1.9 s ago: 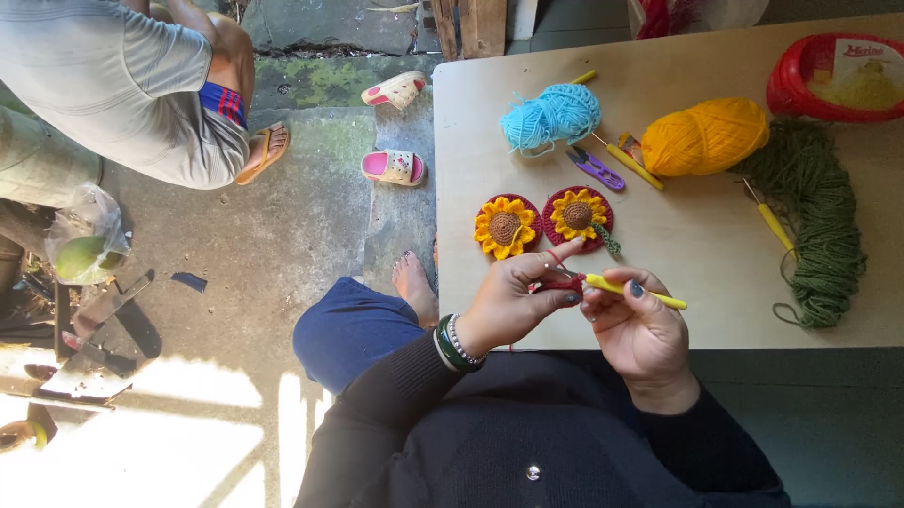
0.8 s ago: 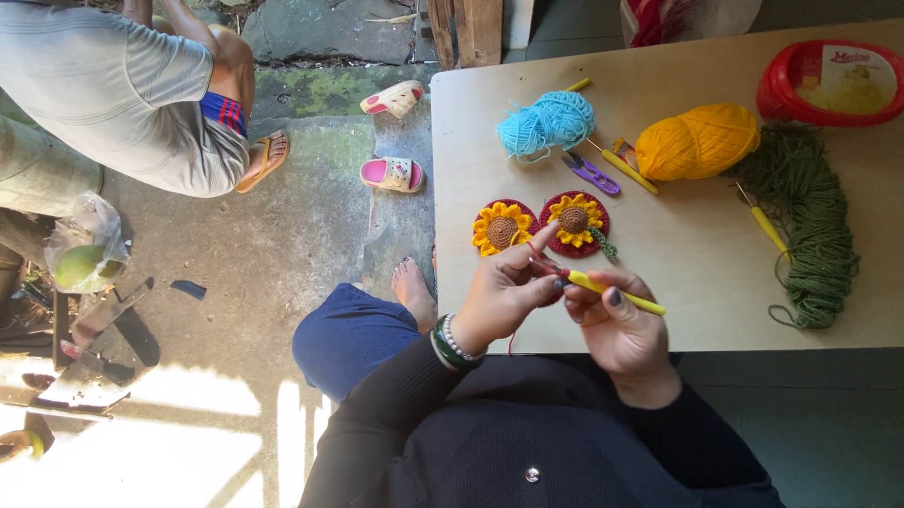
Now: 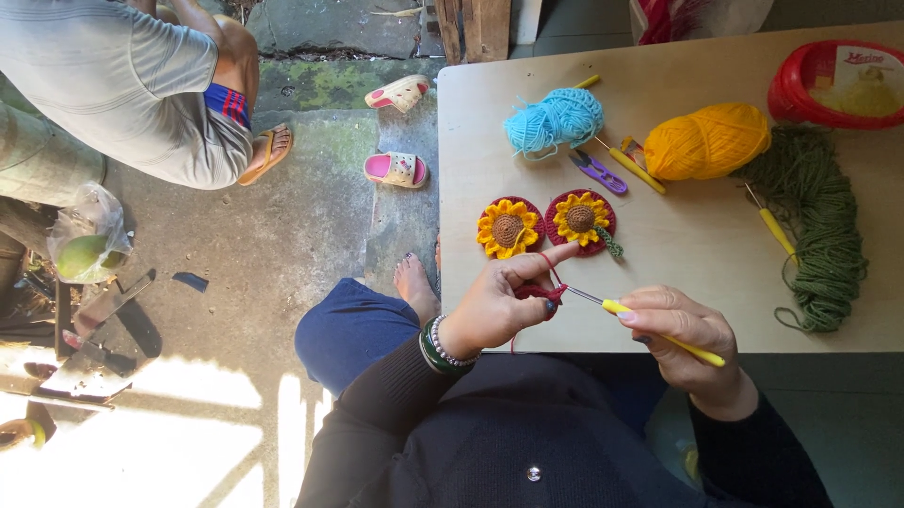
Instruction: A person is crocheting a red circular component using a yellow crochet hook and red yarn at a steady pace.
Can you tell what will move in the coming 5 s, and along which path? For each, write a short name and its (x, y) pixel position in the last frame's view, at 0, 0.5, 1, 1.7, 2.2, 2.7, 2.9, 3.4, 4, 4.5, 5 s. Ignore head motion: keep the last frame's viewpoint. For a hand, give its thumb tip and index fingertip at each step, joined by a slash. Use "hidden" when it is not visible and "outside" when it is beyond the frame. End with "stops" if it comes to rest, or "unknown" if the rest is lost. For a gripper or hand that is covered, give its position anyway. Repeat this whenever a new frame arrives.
yellow-handled crochet hook: (641, 323) (644, 336) (645, 344) (659, 339) (612, 295) (615, 293) (628, 292) (612, 293) (617, 294) (609, 290) (622, 283)
red crocheted circle in progress: (538, 296) (540, 306) (538, 306) (552, 296) (558, 286) (553, 296) (560, 297) (557, 295) (558, 289) (568, 283) (553, 304)
left hand: (555, 308)/(573, 246) (546, 321)/(543, 317) (535, 318)/(593, 271) (571, 311)/(598, 250) (581, 301)/(552, 209) (557, 293)/(548, 209) (557, 300)/(551, 217) (567, 308)/(535, 206) (571, 304)/(562, 228) (565, 291)/(549, 216) (548, 300)/(565, 236)
right hand: (634, 335)/(624, 323) (636, 347)/(622, 338) (643, 356)/(624, 347) (654, 356)/(635, 340) (621, 298)/(605, 281) (628, 296)/(610, 279) (640, 291)/(623, 274) (626, 292)/(606, 275) (628, 294)/(611, 276) (605, 294)/(603, 272) (635, 282)/(616, 279)

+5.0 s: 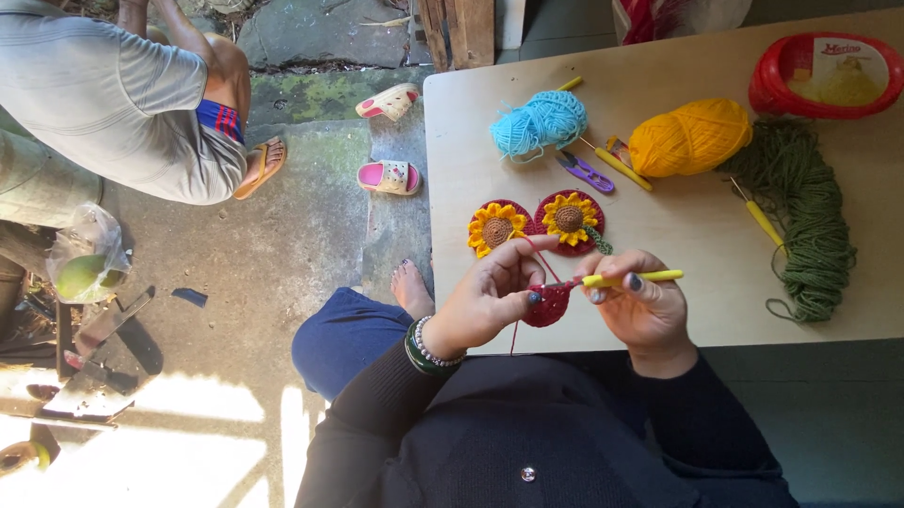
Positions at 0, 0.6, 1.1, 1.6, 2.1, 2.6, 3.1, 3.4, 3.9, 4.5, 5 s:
yellow-handled crochet hook: (613, 279) (635, 291) (593, 324) (584, 332) (629, 310) (615, 289) (609, 285) (592, 274) (613, 307) (617, 327) (627, 341)
red crocheted circle in progress: (545, 303) (544, 307) (555, 296) (537, 297) (545, 288) (545, 287) (543, 281) (542, 268) (541, 291) (530, 299) (531, 303)
left hand: (539, 299)/(554, 235) (531, 306)/(556, 241) (542, 300)/(554, 232) (522, 297)/(548, 230) (535, 283)/(558, 258) (562, 292)/(564, 266) (564, 290)/(558, 231) (561, 265)/(541, 218) (560, 300)/(558, 232) (542, 307)/(557, 252) (541, 314)/(571, 273)
right hand: (626, 278)/(607, 275) (640, 294)/(613, 292) (585, 320)/(571, 307) (582, 340)/(564, 332) (635, 315)/(616, 303) (631, 286)/(610, 278) (620, 283)/(604, 265) (601, 277)/(591, 255) (598, 321)/(590, 309) (609, 342)/(596, 337) (620, 353)/(602, 350)

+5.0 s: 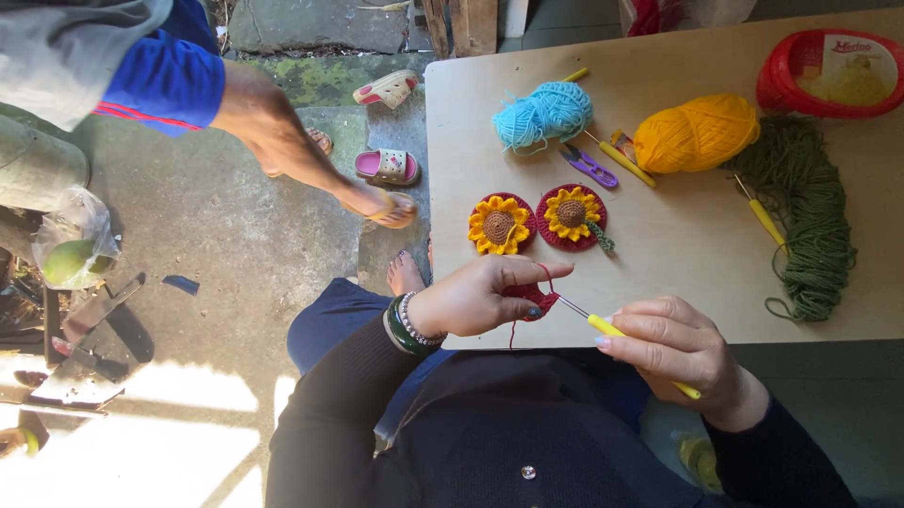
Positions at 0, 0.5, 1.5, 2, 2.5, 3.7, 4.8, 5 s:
yellow-handled crochet hook: (624, 340) (636, 340) (611, 348) (614, 360) (615, 360) (616, 318) (598, 284) (604, 278)
red crocheted circle in progress: (528, 299) (529, 302) (553, 312) (545, 312) (538, 309) (558, 295) (541, 285) (542, 283)
left hand: (538, 311)/(570, 269) (538, 314)/(573, 283) (565, 328)/(597, 269) (551, 325)/(589, 287) (545, 322)/(583, 272) (574, 307)/(577, 288) (569, 293)/(571, 249) (567, 293)/(551, 220)
right hand: (617, 351)/(600, 348) (627, 354)/(613, 344) (595, 355)/(596, 354) (606, 363)/(596, 361) (616, 371)/(597, 365) (614, 330)/(611, 315) (611, 286)/(599, 272) (618, 277)/(601, 261)

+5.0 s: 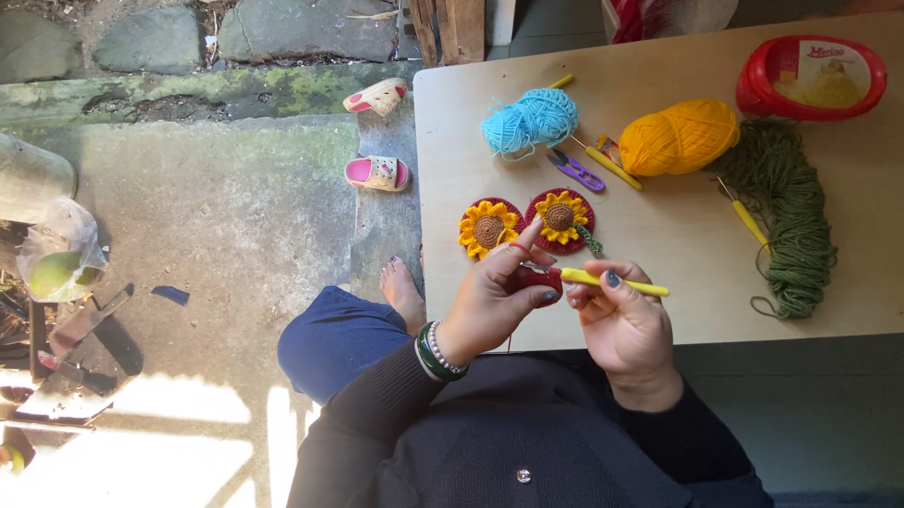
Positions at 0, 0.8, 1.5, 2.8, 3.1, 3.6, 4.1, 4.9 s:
yellow-handled crochet hook: (596, 279) (596, 282) (594, 281) (615, 312) (626, 325) (646, 330) (597, 283) (597, 284)
red crocheted circle in progress: (535, 285) (524, 277) (533, 285) (537, 298) (534, 306) (530, 303) (545, 290) (542, 273)
left hand: (560, 294)/(543, 223) (547, 279)/(537, 227) (562, 293)/(558, 246) (554, 302)/(544, 236) (554, 307)/(554, 243) (544, 305)/(564, 263) (562, 290)/(552, 229) (554, 276)/(541, 215)
right hand: (610, 278)/(593, 263) (608, 276)/(592, 264) (606, 279)/(591, 262) (601, 328)/(601, 317) (612, 340)/(611, 337) (652, 349)/(635, 342) (613, 283)/(600, 273) (605, 288)/(597, 268)

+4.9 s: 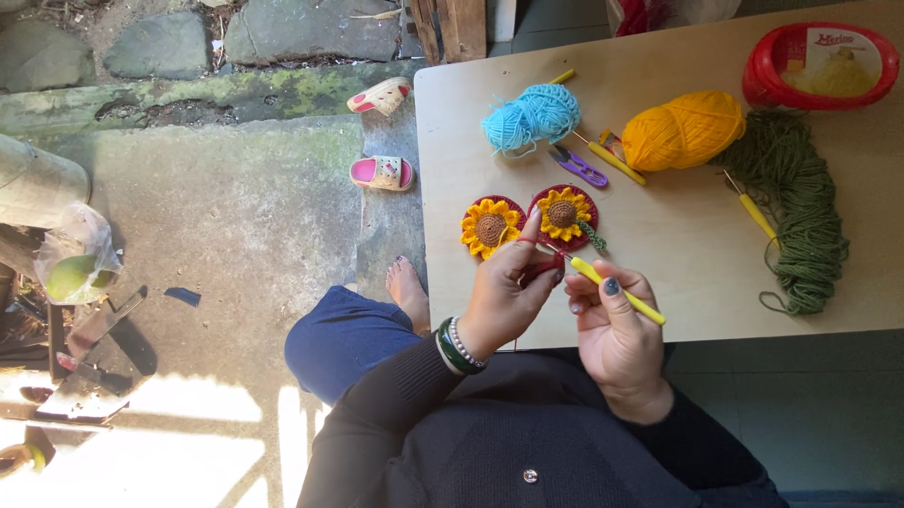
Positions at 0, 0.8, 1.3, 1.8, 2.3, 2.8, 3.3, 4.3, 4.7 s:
yellow-handled crochet hook: (600, 281) (617, 320) (630, 331) (612, 300) (613, 285) (624, 289) (618, 280) (617, 287) (606, 282)
red crocheted circle in progress: (544, 270) (535, 304) (524, 299) (548, 286) (554, 287) (557, 292) (565, 280) (553, 288) (558, 286)
left hand: (556, 272)/(542, 212) (553, 312)/(562, 242) (538, 314)/(562, 264) (571, 304)/(577, 252) (572, 297)/(564, 228) (559, 288)/(563, 233) (564, 284)/(564, 238) (553, 280)/(550, 227) (565, 289)/(563, 236)
right hand: (609, 284)/(601, 264) (601, 333)/(598, 328) (623, 341)/(611, 339) (624, 307)/(605, 293) (630, 287)/(614, 274) (633, 286)/(619, 277) (628, 289)/(622, 271) (627, 290)/(618, 273) (618, 289)/(607, 273)

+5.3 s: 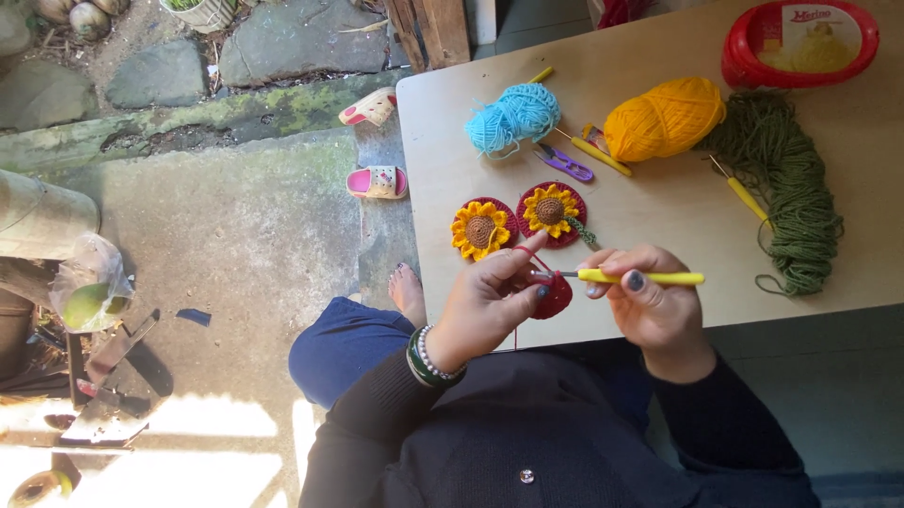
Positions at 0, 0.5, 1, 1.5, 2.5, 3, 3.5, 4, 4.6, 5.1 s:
yellow-handled crochet hook: (619, 277) (583, 266) (640, 288) (613, 314) (617, 309) (588, 280) (591, 269) (596, 250) (581, 264) (591, 254)
red crocheted circle in progress: (549, 295) (542, 273) (545, 301) (539, 285) (536, 271) (531, 274) (523, 261) (526, 266) (519, 268) (525, 263)
left hand: (545, 292)/(544, 235) (539, 274)/(535, 221) (537, 296)/(542, 297) (530, 279)/(538, 234) (527, 264)/(545, 237) (547, 283)/(550, 254) (536, 266)/(530, 210) (544, 272)/(526, 212) (542, 271)/(539, 239) (555, 272)/(546, 221)
right hand: (630, 277)/(607, 270) (606, 274)/(592, 259) (644, 291)/(618, 289) (598, 314)/(585, 304) (609, 321)/(590, 311) (604, 275)/(581, 268) (597, 263)/(577, 259) (606, 237)/(588, 240) (594, 253)/(573, 253) (603, 242)/(582, 241)

